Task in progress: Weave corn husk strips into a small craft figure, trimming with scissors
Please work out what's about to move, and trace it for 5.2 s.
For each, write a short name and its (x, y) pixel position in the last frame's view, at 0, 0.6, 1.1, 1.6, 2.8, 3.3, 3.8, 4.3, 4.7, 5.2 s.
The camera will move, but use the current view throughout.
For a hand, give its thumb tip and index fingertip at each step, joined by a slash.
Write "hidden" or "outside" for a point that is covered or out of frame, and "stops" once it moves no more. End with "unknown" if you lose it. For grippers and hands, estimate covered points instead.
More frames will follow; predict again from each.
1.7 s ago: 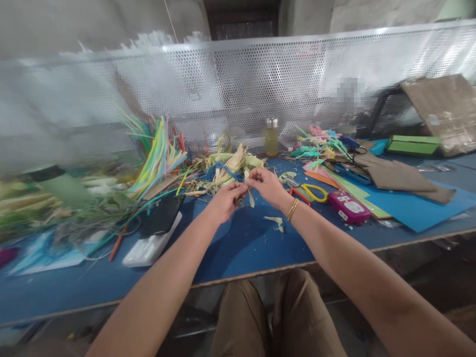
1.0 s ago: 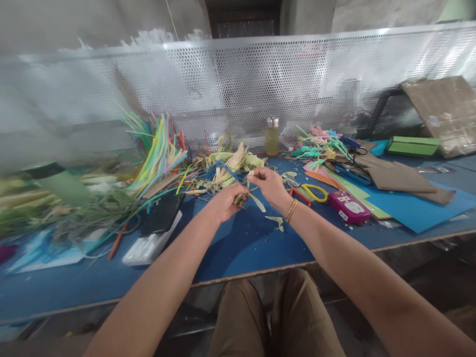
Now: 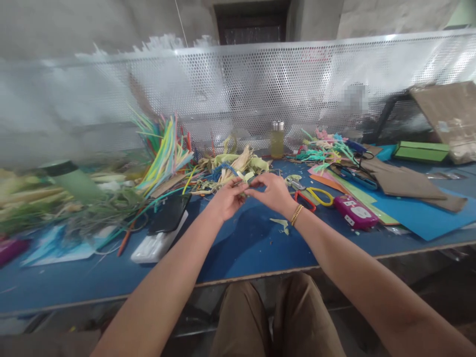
woven corn husk strip figure: (245, 184) (247, 184) (248, 185) (244, 185) (242, 181) (248, 185) (250, 192) (248, 197) (245, 200) (247, 191)
left hand: (250, 187)/(243, 181) (252, 189)/(248, 183) (251, 191)/(245, 189) (248, 190)/(244, 188) (248, 179)/(246, 183) (255, 187)/(257, 191) (258, 192)/(257, 198) (255, 192)/(250, 193) (252, 195)/(244, 195) (252, 188)/(250, 188)
right hand: (249, 189)/(253, 189) (254, 185)/(253, 187) (253, 185)/(255, 188) (255, 183)/(256, 187) (251, 182)/(252, 188) (254, 180)/(251, 182) (252, 184)/(256, 186) (251, 186)/(256, 191) (250, 186)/(255, 191) (253, 182)/(252, 182)

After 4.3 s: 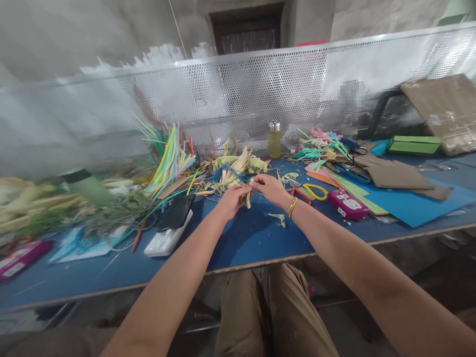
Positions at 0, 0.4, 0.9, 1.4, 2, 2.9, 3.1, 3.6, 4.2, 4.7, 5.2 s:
woven corn husk strip figure: (247, 194) (245, 197) (246, 188) (245, 188) (245, 187) (246, 192) (247, 192) (245, 187) (240, 191) (242, 186) (244, 186)
left hand: (254, 189)/(249, 191) (251, 192)/(244, 193) (250, 185)/(249, 185) (248, 184)/(243, 182) (248, 189)/(247, 193) (253, 194)/(249, 198) (253, 196)/(249, 199) (249, 184)/(248, 183) (247, 186)/(242, 188) (247, 189)/(245, 183) (248, 187)/(243, 183)
right hand: (249, 183)/(255, 188) (249, 184)/(254, 189) (251, 180)/(250, 181) (249, 186)/(246, 186) (246, 186)/(245, 182) (248, 184)/(249, 190) (247, 186)/(248, 191) (254, 180)/(252, 189) (252, 183)/(254, 188) (255, 181)/(256, 186) (248, 185)/(248, 185)

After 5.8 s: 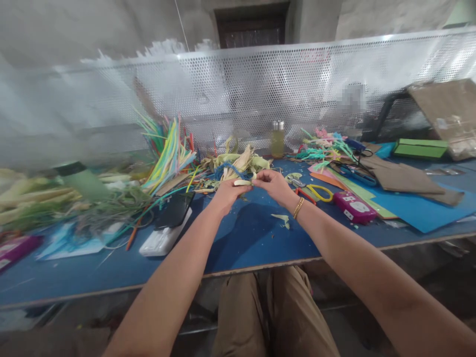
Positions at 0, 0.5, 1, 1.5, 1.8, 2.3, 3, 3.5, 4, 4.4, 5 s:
right hand: (252, 182)/(256, 183) (256, 173)/(262, 176) (258, 173)/(263, 175) (256, 174)/(263, 177) (253, 176)/(260, 180) (255, 171)/(257, 179) (252, 177)/(257, 181) (252, 176)/(258, 183) (254, 173)/(256, 180) (255, 174)/(261, 182) (259, 170)/(258, 167)

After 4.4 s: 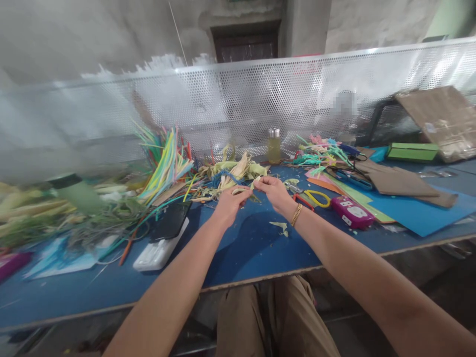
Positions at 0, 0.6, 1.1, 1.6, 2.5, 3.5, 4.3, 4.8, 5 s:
right hand: (252, 182)/(258, 190) (256, 178)/(255, 175) (253, 183)/(257, 184) (250, 186)/(255, 188) (253, 179)/(253, 187) (256, 183)/(262, 188) (252, 187)/(258, 193) (249, 190)/(256, 196) (250, 188)/(255, 195)

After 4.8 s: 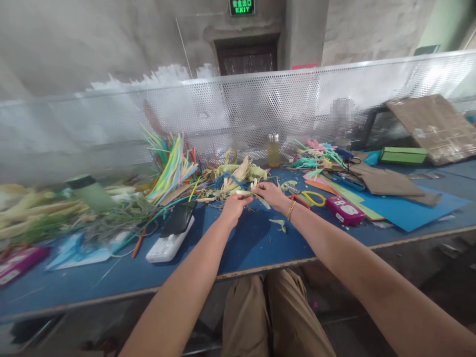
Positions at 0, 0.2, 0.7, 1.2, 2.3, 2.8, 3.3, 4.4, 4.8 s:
left hand: (258, 198)/(255, 197) (256, 197)/(255, 199) (253, 198)/(253, 197) (253, 195)/(251, 196) (252, 197)/(246, 193) stops
right hand: (250, 190)/(257, 196) (251, 189)/(255, 195) (249, 188)/(256, 194) (248, 187)/(253, 193) (254, 188)/(252, 187) (252, 190)/(253, 188) stops

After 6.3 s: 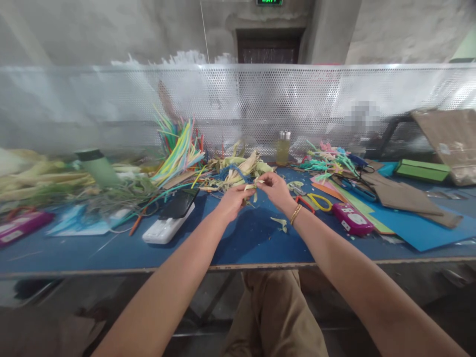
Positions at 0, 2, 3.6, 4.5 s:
woven corn husk strip figure: (253, 187) (257, 186) (255, 200) (249, 203)
left hand: (260, 192)/(255, 191) (262, 190)/(257, 193) (257, 197)/(255, 202) (253, 179)/(253, 173)
right hand: (256, 183)/(260, 184) (258, 184)/(267, 178) (294, 173)/(291, 172) (284, 141)/(282, 144)

